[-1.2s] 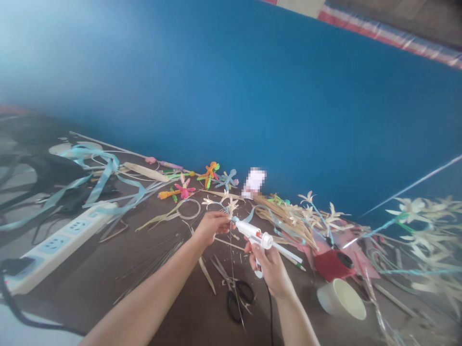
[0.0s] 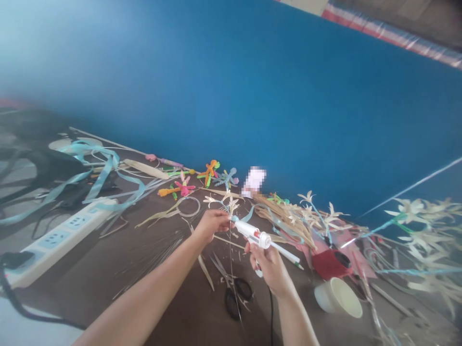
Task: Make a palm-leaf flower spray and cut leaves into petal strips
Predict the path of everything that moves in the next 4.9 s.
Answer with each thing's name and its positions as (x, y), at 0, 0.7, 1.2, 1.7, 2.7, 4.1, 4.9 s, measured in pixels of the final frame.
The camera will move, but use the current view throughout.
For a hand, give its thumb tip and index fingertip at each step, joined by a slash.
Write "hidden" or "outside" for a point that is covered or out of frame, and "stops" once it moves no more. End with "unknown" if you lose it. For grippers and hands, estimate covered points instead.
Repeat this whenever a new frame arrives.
white hot glue gun: (253, 236) (288, 265) stops
small palm-leaf flower sprig with wire stem and blue ribbon: (230, 216) (231, 217) (235, 215) (235, 215) (232, 216) (238, 218) (239, 218)
right hand: (253, 245)/(247, 248) (292, 278)/(296, 261) (242, 219)/(237, 222) (242, 223)/(239, 228) (239, 229)/(232, 232) (246, 226)/(243, 227) (247, 226)/(244, 226)

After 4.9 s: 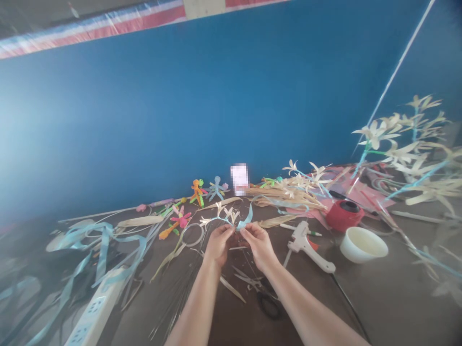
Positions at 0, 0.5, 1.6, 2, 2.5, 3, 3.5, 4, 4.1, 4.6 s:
right hand: (244, 229)/(243, 231) (241, 231)/(242, 233) (241, 227)/(240, 226) (241, 228)/(243, 230) (241, 231)/(242, 235) (241, 231)/(242, 231) (238, 234)/(241, 242) stops

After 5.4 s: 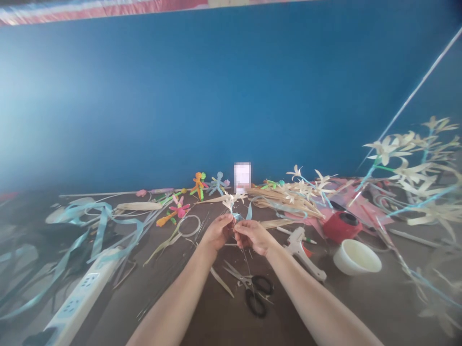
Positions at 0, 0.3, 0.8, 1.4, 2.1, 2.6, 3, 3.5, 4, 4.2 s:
left hand: (232, 216)/(235, 221) (232, 219)/(232, 224) (234, 220)/(233, 224) (237, 222)/(236, 226) stops
right hand: (236, 226)/(236, 232) (236, 227)/(236, 233) (246, 222)/(246, 219) (248, 224)/(245, 223) (248, 226)/(243, 225) (251, 225)/(244, 223) (245, 226)/(242, 222) (243, 223)/(242, 227) stops

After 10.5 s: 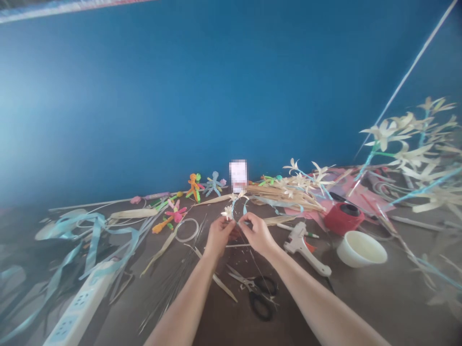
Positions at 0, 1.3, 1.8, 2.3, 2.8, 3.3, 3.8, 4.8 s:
small palm-leaf flower sprig with wire stem and blue ribbon: (234, 219) (224, 214) (215, 203) (217, 205) (215, 206) (235, 217) (238, 225) (241, 229)
left hand: (236, 221)/(235, 223) (226, 216)/(225, 218) (220, 209)/(219, 212) (221, 211)/(220, 212) (221, 212)/(219, 214) (238, 223)/(238, 226) (241, 230)/(239, 233) (241, 235)/(240, 233)
right hand: (244, 223)/(242, 225) (237, 226)/(233, 222) outside/(233, 338) outside (308, 160)/(276, 186) (240, 225)/(235, 221) (244, 233)/(244, 234) (245, 237)/(245, 239)

